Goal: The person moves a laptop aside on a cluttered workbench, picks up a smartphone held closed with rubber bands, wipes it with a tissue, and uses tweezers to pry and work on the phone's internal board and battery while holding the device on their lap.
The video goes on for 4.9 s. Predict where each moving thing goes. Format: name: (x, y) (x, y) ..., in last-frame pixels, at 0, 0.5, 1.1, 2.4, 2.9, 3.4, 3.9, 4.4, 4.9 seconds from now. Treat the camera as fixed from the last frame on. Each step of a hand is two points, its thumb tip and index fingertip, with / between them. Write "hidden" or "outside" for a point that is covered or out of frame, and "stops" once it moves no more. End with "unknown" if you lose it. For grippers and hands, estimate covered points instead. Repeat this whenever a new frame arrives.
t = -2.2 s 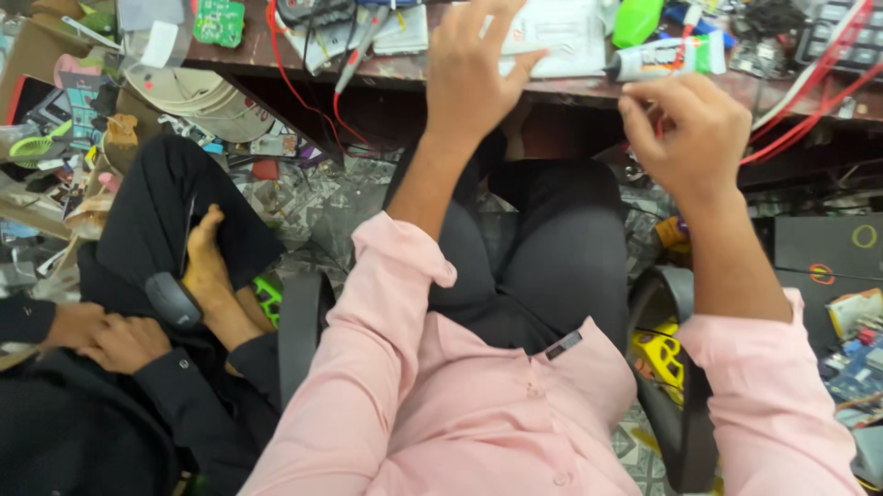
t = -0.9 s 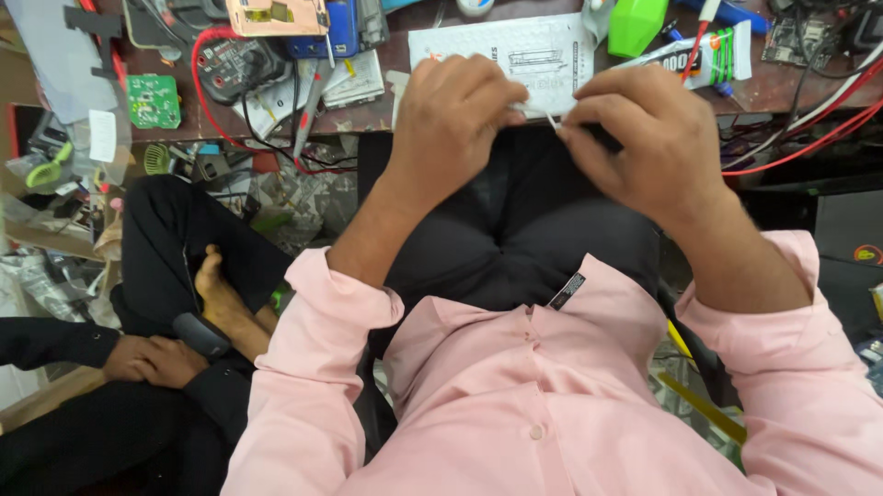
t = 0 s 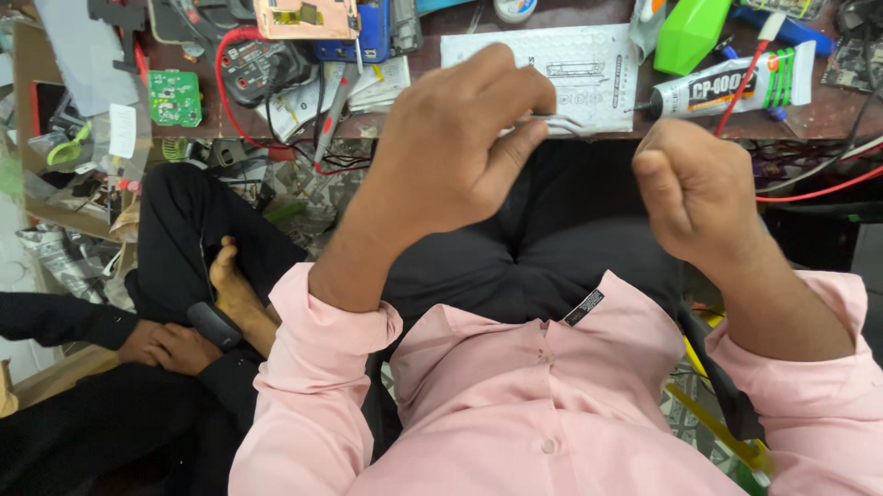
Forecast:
metal tweezers: (555, 123) (573, 169) (562, 210) (583, 111) hidden hidden hidden hidden hidden
smartphone with yellow rubber bands: (789, 7) (789, 7) (789, 7) (789, 7) (789, 7) (789, 7) outside (850, 75) (536, 149)
red charging cable: (807, 196) (807, 196) (807, 196) (807, 196) (807, 196) (807, 196) (807, 196) (782, 270) (760, 251)
left hand: (540, 132)/(534, 118) (565, 171)/(559, 159) (547, 204)/(547, 192) (580, 125)/(574, 108) outside outside (579, 136)/(580, 76) (592, 143)/(585, 98) (543, 182)/(539, 156)
right hand: (639, 153)/(645, 174) (601, 181)/(606, 168) (614, 241)/(626, 235) (601, 207)/(640, 201) (596, 223)/(615, 220) (762, 17)/outside outside (847, 91)/outside (543, 235)/(595, 157)

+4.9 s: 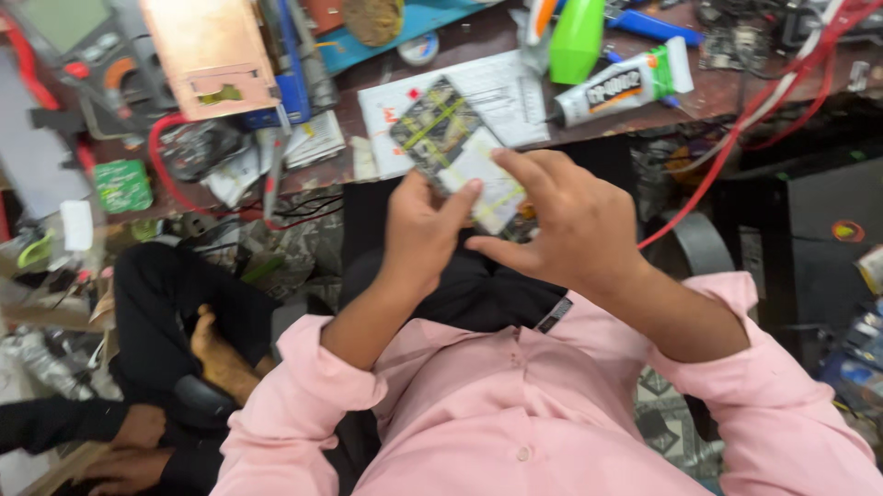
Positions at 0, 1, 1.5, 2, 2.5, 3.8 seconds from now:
smartphone with yellow rubber bands: (459, 154) (444, 132) (445, 132) (454, 132) (500, 152) (518, 187)
CP-0002 glue tube: (624, 84) (634, 22) (651, 19) (669, 17) (689, 14) hidden
red charging cable: (683, 209) (601, 228) (587, 233) (582, 238) (650, 183) (617, 155)
left hand: (476, 184)/(469, 161) (456, 181)/(438, 143) (456, 180)/(440, 140) (464, 185)/(449, 140) (507, 232)/(503, 179) (494, 204)/(447, 157)
right hand: (482, 232)/(507, 151) (662, 65)/(663, 5) unknown

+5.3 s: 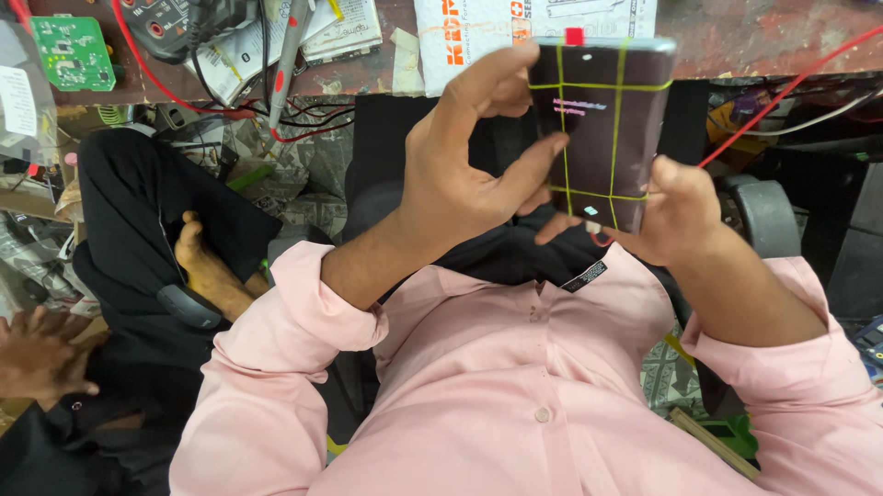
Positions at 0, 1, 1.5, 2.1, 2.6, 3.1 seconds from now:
smartphone with yellow rubber bands: (597, 134) (553, 138) (553, 125) (540, 114) (545, 134) (545, 130)
green spray bottle: outside outside outside (703, 175) (613, 223) (602, 222)
red charging cable: (759, 114) (692, 232) (644, 256) (636, 223) (743, 132) (734, 132)
left hand: (563, 151)/(515, 52) (557, 160)/(510, 24) (553, 141)/(503, 10) (562, 141)/(486, 15) (580, 161)/(500, 27) (579, 157)/(502, 33)

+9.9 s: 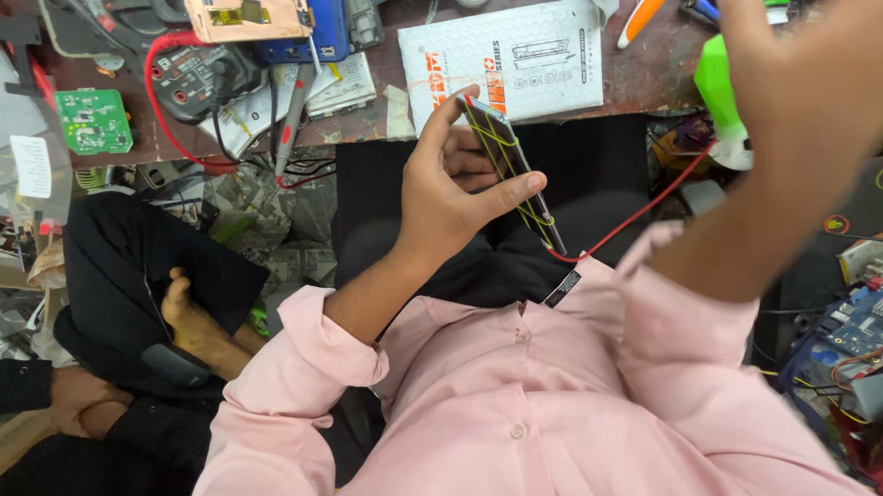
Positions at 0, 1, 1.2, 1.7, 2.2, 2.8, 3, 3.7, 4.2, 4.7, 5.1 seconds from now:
smartphone with yellow rubber bands: (512, 171) (521, 185) (522, 188) (522, 178) (520, 178) (510, 159) (494, 145) (488, 140) stops
green spray bottle: (722, 94) (719, 90) (703, 42) (708, 44) stops
white tissue: hidden hidden hidden hidden hidden (574, 168) (535, 156) (533, 150) (541, 154) (542, 160) (547, 150)
red charging cable: (642, 211) (654, 220) (652, 219) (647, 221) (621, 239) (610, 257) (711, 163) (698, 159) (695, 158) stops
left hand: (534, 182)/(472, 90) (540, 195)/(487, 107) (543, 196)/(487, 108) (544, 188)/(491, 103) (539, 183)/(485, 98) (519, 158)/(473, 87) (517, 155)/(468, 89) (518, 162)/(452, 87) (521, 164)/(452, 88) (518, 160)/(449, 90) (524, 170)/(451, 96)
right hand: (698, 61)/outside (701, 153)/(736, 97) (690, 99)/(714, 47) unknown

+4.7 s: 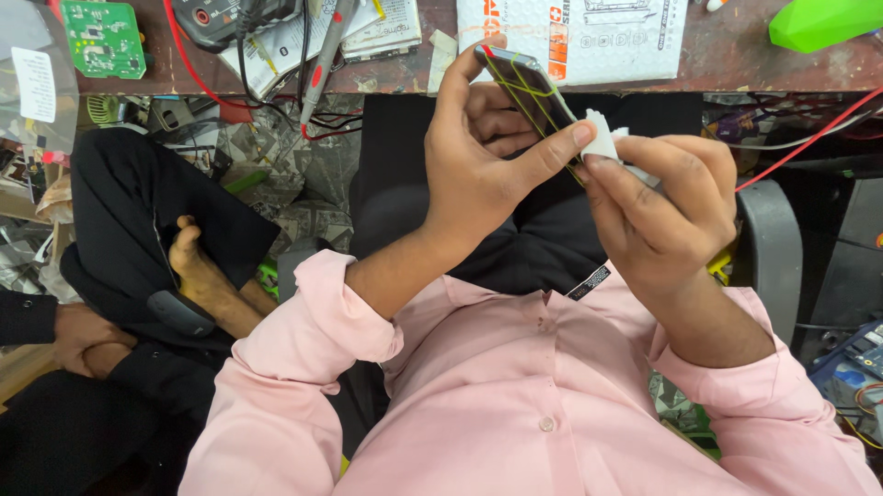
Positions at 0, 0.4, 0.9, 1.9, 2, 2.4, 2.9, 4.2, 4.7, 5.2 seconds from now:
red charging cable: (793, 154) (792, 149) (785, 153) (787, 148) (784, 149) (782, 149) (781, 150) stops
right hand: (582, 160)/(596, 158) (583, 157)/(601, 144) (587, 153)/(600, 154) (592, 148)/(607, 155) (593, 148)/(609, 155) (591, 145)/(606, 151) (586, 141)/(600, 145) (585, 152)/(593, 147) (592, 157)/(602, 151) (593, 157)/(596, 149)

